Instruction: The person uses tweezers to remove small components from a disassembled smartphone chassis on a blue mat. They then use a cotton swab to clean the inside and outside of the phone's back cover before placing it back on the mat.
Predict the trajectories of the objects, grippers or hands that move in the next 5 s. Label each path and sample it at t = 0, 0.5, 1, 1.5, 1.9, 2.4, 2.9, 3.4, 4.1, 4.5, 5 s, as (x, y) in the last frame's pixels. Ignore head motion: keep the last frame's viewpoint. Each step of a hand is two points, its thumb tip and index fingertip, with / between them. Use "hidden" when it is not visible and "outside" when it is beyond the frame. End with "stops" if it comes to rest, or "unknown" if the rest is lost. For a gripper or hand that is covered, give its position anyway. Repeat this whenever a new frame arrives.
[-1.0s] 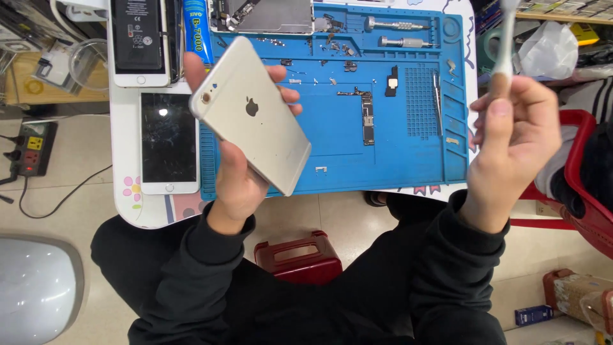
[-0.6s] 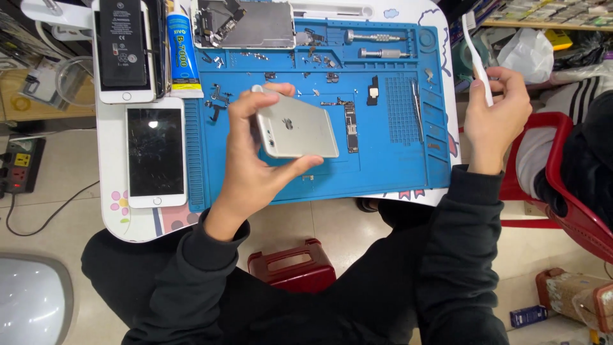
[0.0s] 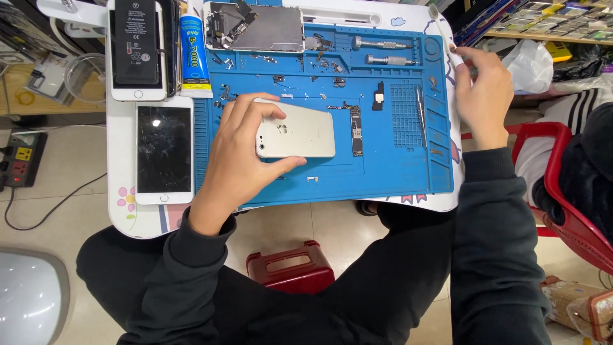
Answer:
silver iPhone back cover: (295, 130) (294, 126) (296, 136) (301, 137) (301, 137) (306, 136) stops
white toothbrush: (449, 46) (450, 58) (444, 71) stops
metal tweezers: (421, 115) (421, 115) (421, 115) (421, 115) (421, 115) (421, 115) (422, 111) (421, 104) (391, 157) (373, 138) (352, 140)
left hand: (302, 160)/(279, 121) (298, 153)/(264, 88) (297, 162)/(262, 103) (300, 164)/(268, 108) (299, 164)/(266, 114) (301, 160)/(286, 121) (307, 162)/(303, 126) (308, 163)/(300, 126) (310, 163)/(306, 136) stops
right hand: (463, 65)/(455, 49) (452, 77)/(455, 65) (450, 72)/(464, 57) (454, 87)/(475, 69) (446, 106)/(467, 89) (438, 129)/(438, 127) (422, 113)/(428, 111) (422, 125)/(422, 118) (378, 164)/(384, 173) (354, 137)/(343, 143) (336, 139)/(332, 140)

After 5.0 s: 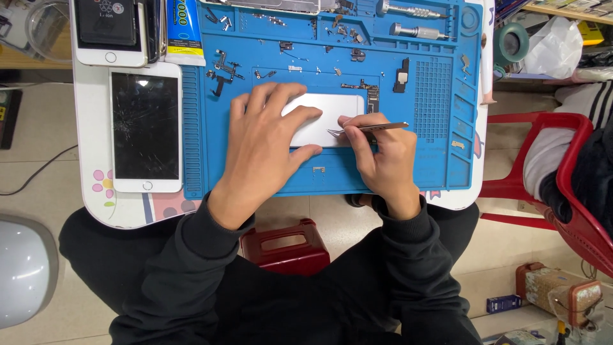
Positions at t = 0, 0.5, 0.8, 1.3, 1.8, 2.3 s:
metal tweezers: (370, 127) (367, 128) (367, 128) (368, 127) (372, 139) (424, 163)
left hand: (317, 151)/(316, 114) (317, 151)/(315, 114) (317, 151)/(315, 115) (318, 151)/(314, 115) (325, 149)/(322, 132) (308, 149)/(299, 155)
right hand: (352, 126)/(346, 126) (349, 125)/(344, 122) (348, 126)/(345, 123) (349, 125)/(343, 123) (351, 137)/(343, 140) (397, 163)/(389, 149)

